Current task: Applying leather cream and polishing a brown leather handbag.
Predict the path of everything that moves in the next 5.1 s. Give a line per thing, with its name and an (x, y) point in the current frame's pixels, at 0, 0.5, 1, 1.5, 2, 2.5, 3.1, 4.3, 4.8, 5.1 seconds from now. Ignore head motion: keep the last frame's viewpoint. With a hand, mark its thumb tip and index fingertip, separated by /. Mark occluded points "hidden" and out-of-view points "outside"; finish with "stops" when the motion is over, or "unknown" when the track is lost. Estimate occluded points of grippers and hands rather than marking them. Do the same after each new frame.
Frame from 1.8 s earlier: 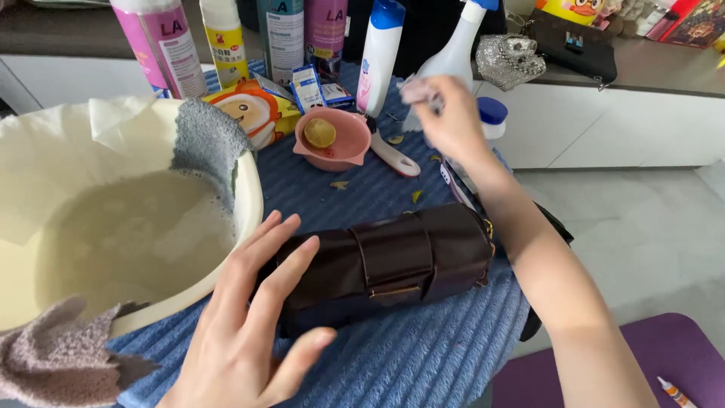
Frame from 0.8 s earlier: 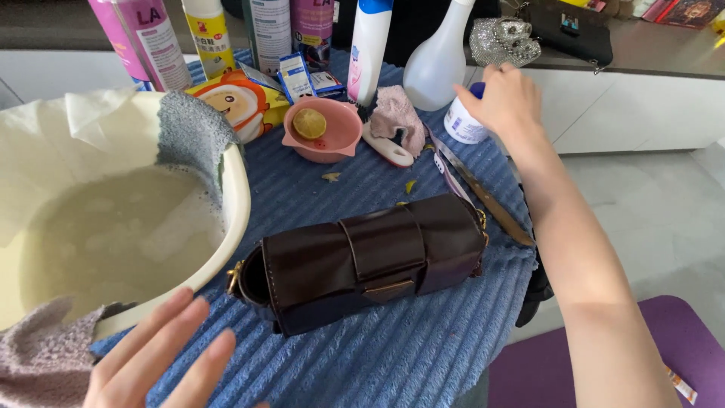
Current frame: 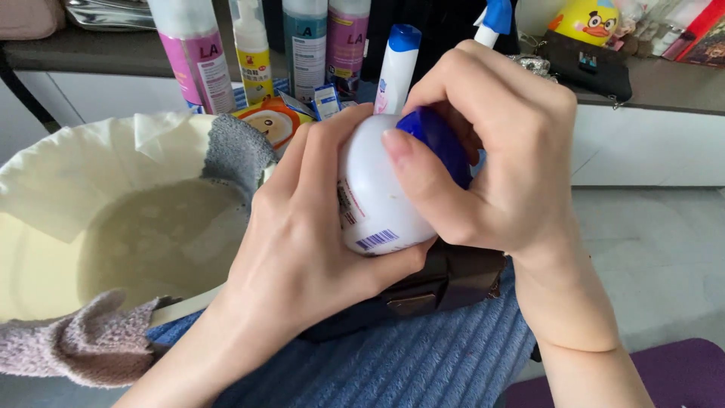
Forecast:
white cream jar: (385, 190) (361, 215) (358, 208) (355, 204) (359, 188) (364, 194) (394, 234) (400, 248) (393, 233) (384, 221)
blue jar lid: (437, 143) (413, 176) (406, 182) (407, 178) (532, 234) (505, 324) (482, 332) stops
left hand: (413, 247)/(362, 108) (403, 280)/(374, 142) (395, 267)/(360, 139) (396, 266)/(356, 122) (393, 249)/(337, 109) (394, 257)/(338, 115) (419, 285)/(384, 162) (415, 293)/(409, 179) (410, 293)/(388, 164) (397, 274)/(369, 155)
right hand: (390, 140)/(413, 127) (386, 214)/(362, 158) (418, 247)/(372, 157) (416, 275)/(370, 105) (530, 292)/(518, 193) (509, 369)/(514, 299) (516, 345)/(597, 308) (456, 278)/(489, 284) (493, 326)/(564, 206) (521, 337)/(546, 273)

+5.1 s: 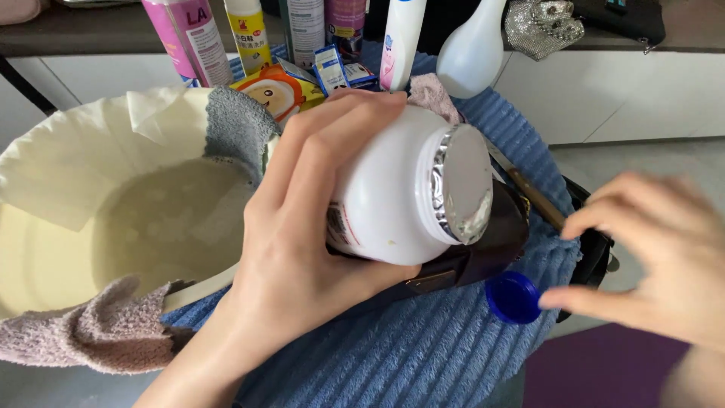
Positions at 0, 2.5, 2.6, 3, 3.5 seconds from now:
blue jar lid: (513, 297) hidden hidden hidden (458, 168)
left hand: (421, 243)/(391, 110) (437, 244)/(405, 111) (437, 234)/(406, 110) (444, 229)/(407, 112) (423, 224)/(393, 106)

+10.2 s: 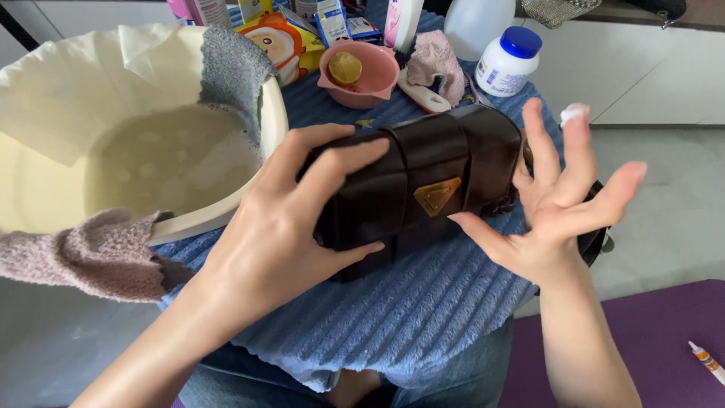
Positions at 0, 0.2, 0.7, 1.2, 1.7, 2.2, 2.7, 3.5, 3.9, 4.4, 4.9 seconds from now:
dark brown leather handbag: (413, 184) (412, 188) (401, 192) (394, 192) (390, 192) (389, 193) (386, 194) (399, 194) (400, 194) (401, 194) (394, 190)
left hand: (362, 250)/(375, 146) (373, 251)/(362, 133) (380, 251)/(353, 160) (376, 253)/(332, 160) (375, 254)/(331, 160) (375, 254)/(333, 160) (373, 245)/(349, 168) (373, 244)/(366, 185) (373, 245)/(365, 186) (372, 244)/(365, 184) (365, 237)/(350, 168)
right hand: (461, 213)/(622, 177) (461, 209)/(606, 161) (426, 250)/(538, 233) (373, 268)/(378, 209) (386, 272)/(410, 208) (373, 308)/(376, 227) (442, 272)/(470, 195) (436, 246)/(499, 242) (461, 241)/(547, 226) (486, 227)/(574, 195) (418, 308)/(448, 303)

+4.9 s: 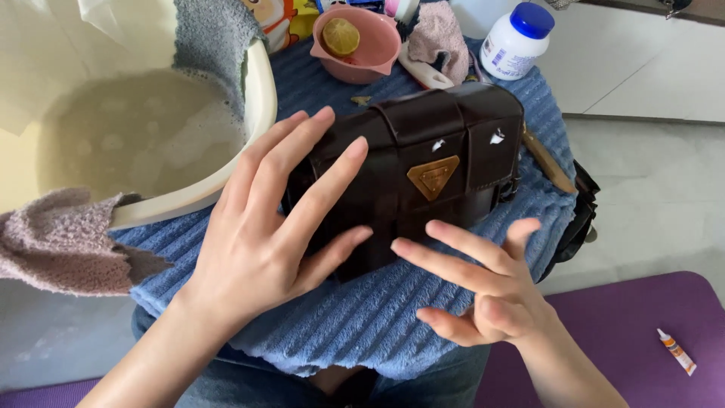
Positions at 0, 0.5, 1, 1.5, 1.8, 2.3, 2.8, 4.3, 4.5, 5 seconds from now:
left hand: (369, 227)/(359, 147) (357, 220)/(357, 148) (358, 222)/(359, 151) (359, 226)/(360, 156) (384, 249)/(363, 154) (425, 304)/(360, 147) (411, 306)/(367, 155) (322, 300)/(347, 157) (323, 308)/(349, 165) (311, 312)/(346, 163)
right hand: (421, 304)/(466, 309) (433, 291)/(422, 240) (500, 258)/(528, 216) (498, 246)/(527, 207) (539, 265)/(605, 204) (414, 339)/(462, 226) (391, 310)/(488, 239) (362, 286)/(403, 193) (346, 297)/(372, 216) (344, 308)/(350, 239)

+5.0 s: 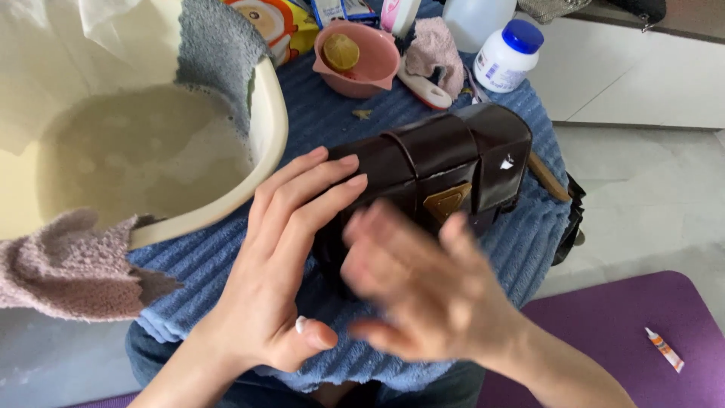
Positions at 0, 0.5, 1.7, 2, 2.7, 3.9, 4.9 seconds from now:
left hand: (340, 335)/(360, 183) (352, 343)/(372, 198) (348, 332)/(361, 184) (343, 331)/(360, 182) (335, 324)/(362, 188) (354, 329)/(371, 197) (355, 324)/(372, 198)
right hand: (355, 324)/(360, 255) (414, 277)/(468, 213) (372, 325)/(389, 245) (362, 366)/(347, 335) (447, 302)/(503, 216) (431, 268)/(454, 199) (504, 219)/(555, 85)

